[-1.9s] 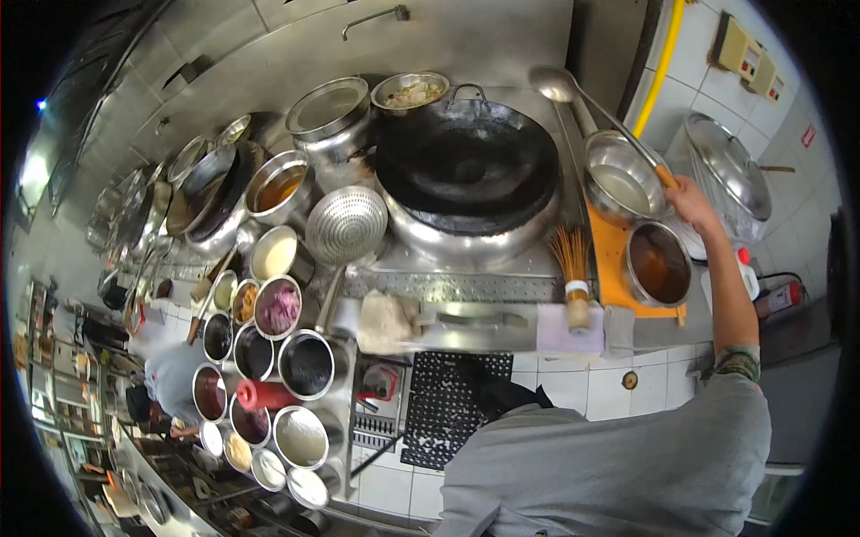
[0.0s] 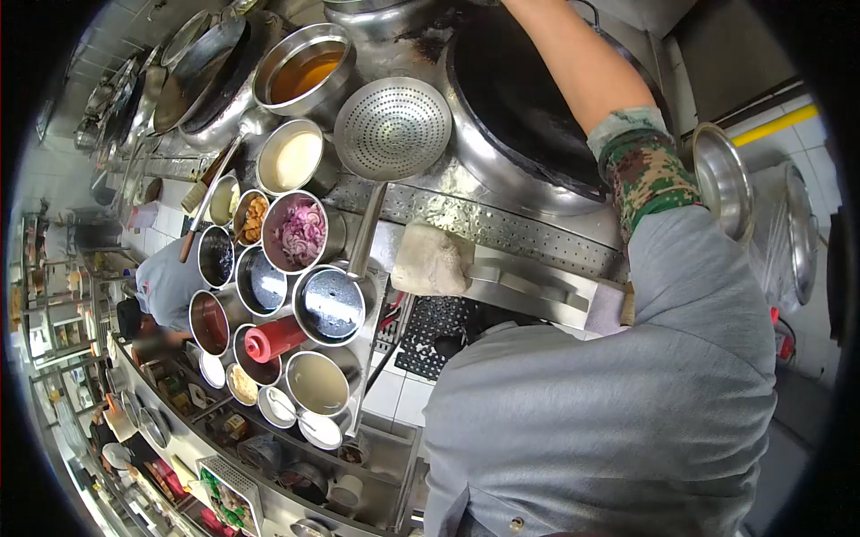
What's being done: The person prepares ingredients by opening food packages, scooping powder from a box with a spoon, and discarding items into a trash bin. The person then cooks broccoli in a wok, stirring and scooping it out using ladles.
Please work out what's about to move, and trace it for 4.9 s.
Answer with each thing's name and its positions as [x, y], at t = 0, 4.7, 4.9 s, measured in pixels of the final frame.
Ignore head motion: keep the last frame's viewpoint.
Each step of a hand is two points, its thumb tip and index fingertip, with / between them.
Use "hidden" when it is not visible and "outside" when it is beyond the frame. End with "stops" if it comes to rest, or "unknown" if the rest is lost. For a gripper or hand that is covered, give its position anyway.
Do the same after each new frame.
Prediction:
steel ladle with wooden handle: hidden [738, 218] [738, 253]

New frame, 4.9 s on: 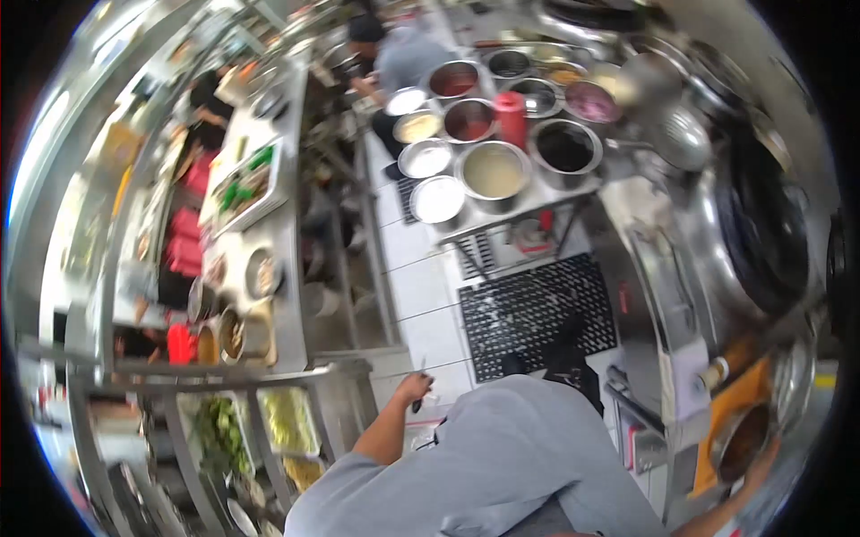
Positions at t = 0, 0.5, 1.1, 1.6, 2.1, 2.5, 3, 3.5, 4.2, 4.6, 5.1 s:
steel ladle with wooden handle: [797, 390] [792, 406] stops
black-handled scissors: [419, 391] [454, 324] [351, 307] [286, 286] [257, 216] [252, 190] [249, 192] [251, 192] [250, 207] [247, 218] [247, 218]
steel bowl of diced mushrooms: [262, 274] [262, 274] [262, 274] [262, 274] [262, 274] [264, 278] [226, 233] [228, 207] [225, 223] stops
white plastic basket of bagged mushrooms: [249, 187] [249, 187] [249, 187] [249, 187] [249, 187] [250, 185] [252, 188] [252, 185] [255, 192] [261, 214] [256, 203]
left hand: [432, 382]/[427, 385] [463, 311]/[469, 319] [346, 291]/[364, 287] [285, 300]/[298, 295] [269, 317]/[278, 315] [265, 289]/[273, 293] [225, 239]/[232, 243] [221, 212]/[235, 216] [248, 214]/[252, 216] [249, 240]/[255, 240] [249, 227]/[253, 228]
right hand: [770, 448]/[780, 436] [646, 297]/[647, 300] [378, 324]/[372, 304] [301, 296]/[302, 292] [264, 220]/[266, 213] [260, 186]/[261, 182] [249, 196]/[262, 189] [251, 200]/[260, 189] [254, 211]/[260, 201] [278, 232]/[284, 217] [402, 287]/[419, 281]

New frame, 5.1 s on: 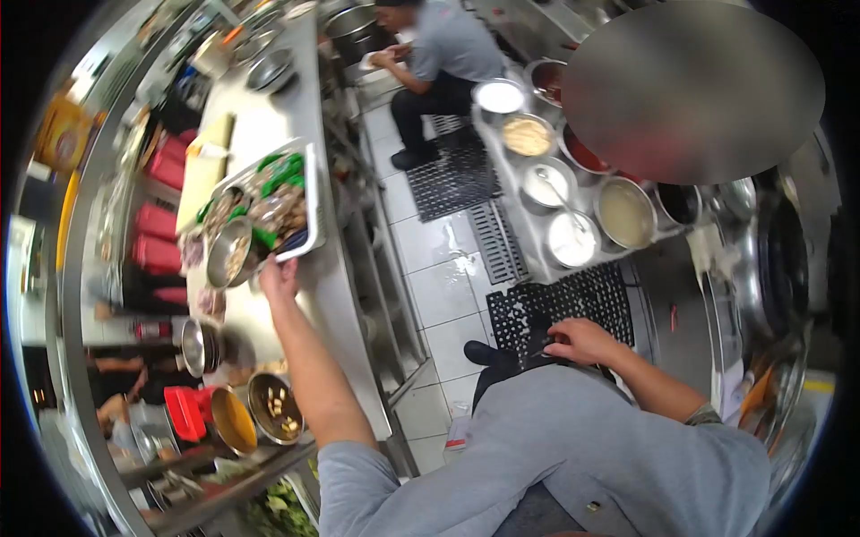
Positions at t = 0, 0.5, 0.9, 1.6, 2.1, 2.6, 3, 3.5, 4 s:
steel ladle with wooden handle: hidden hidden [790, 426] [796, 394] hidden [799, 168] [808, 158] hidden hidden
left hand: [268, 254]/[273, 254] [542, 241]/[514, 216] [732, 273]/[725, 259] [797, 310]/[802, 302] [796, 316]/[796, 308] [767, 250]/[769, 237] [746, 218]/[745, 211] [765, 272]/[764, 265] [770, 290]/[769, 281]
right hand: [548, 352]/[554, 339] [673, 331]/[664, 334] [667, 326]/[658, 333] [774, 439]/[778, 438] unknown

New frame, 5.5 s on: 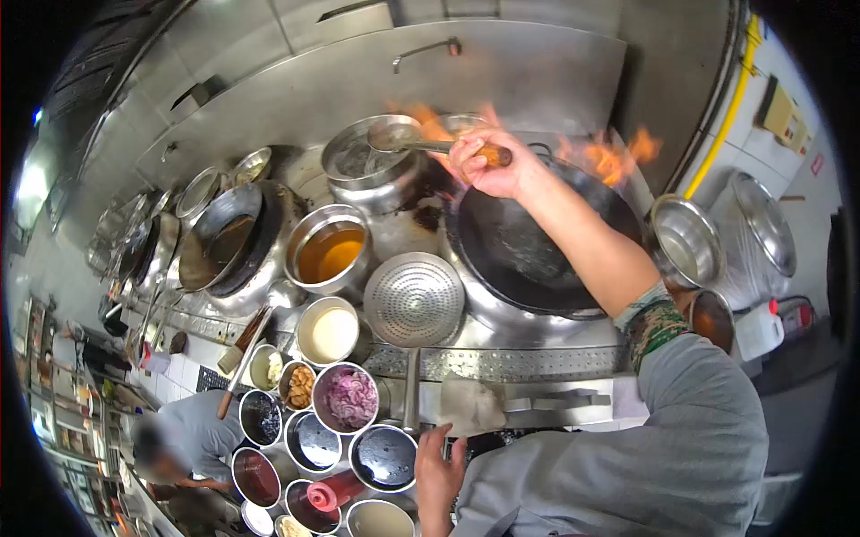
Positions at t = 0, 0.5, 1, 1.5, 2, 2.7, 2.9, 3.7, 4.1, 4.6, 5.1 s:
steel ladle with wooden handle: [434, 146] [590, 197] [677, 252] [692, 242] stops
left hand: [463, 441]/[447, 427] [508, 410]/[471, 396] [609, 331]/[600, 314] [619, 318]/[612, 320] [605, 393]/[595, 369] outside outside outside outside outside outside
right hand: [468, 138]/[471, 139] [642, 217]/[630, 216] [730, 316]/[718, 283] [731, 307]/[729, 277] [735, 274]/[735, 258] outside outside outside outside outside outside

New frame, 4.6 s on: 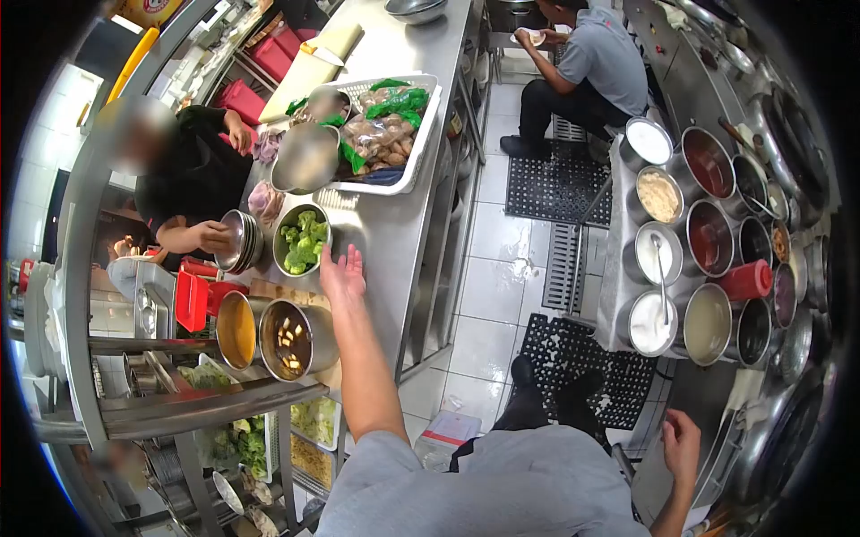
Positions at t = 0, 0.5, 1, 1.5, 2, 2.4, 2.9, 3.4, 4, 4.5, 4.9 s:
small steel bowl: [302, 240] [324, 234] [797, 381] hidden hidden hidden [486, 296] hidden hidden hidden hidden
portion of broccoli florets: [304, 243] [322, 236] [615, 236] hidden [789, 443] stops
left hand: [324, 245]/[331, 256] [339, 250]/[340, 243] [617, 307]/[614, 277] unknown
right hand: [667, 427]/[670, 415] [653, 444]/[657, 433] [640, 471]/[643, 463] [597, 514]/[592, 516] [579, 505]/[579, 501] [613, 496]/[610, 496] [633, 467]/[632, 467] unknown

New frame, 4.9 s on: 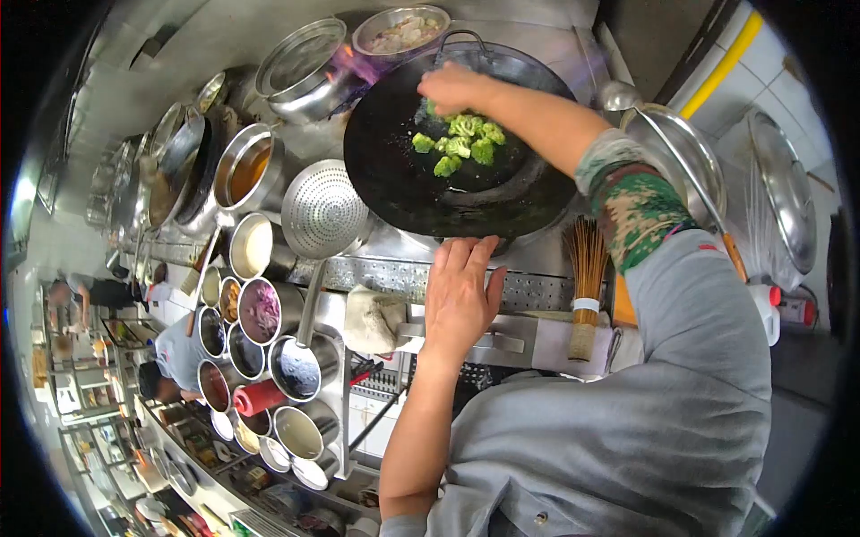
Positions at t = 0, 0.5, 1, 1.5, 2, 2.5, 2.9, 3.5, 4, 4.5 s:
steel ladle with wooden handle: [677, 158] [677, 158] [677, 158] [677, 158] [677, 158] [675, 154] [670, 141] [335, 65] [310, 70] [542, 101]
single broccoli floret: [433, 106] [420, 105] outside outside hidden hidden hidden hidden hidden hidden
left hand: [498, 272]/[494, 238] [381, 401]/[351, 386] outside outside [415, 505]/[395, 503] [471, 316]/[451, 290] [505, 267]/[486, 258] [375, 328]/[338, 308] [395, 323]/[364, 306] [399, 319]/[372, 305]
right hand: [440, 108]/[434, 98] [420, 114]/[393, 121] outside [439, 485]/[443, 478] [432, 457]/[427, 441] [716, 219]/[719, 204] [696, 218]/[699, 211] [335, 96]/[335, 86] [294, 78]/[294, 82] [574, 135]/[562, 128]

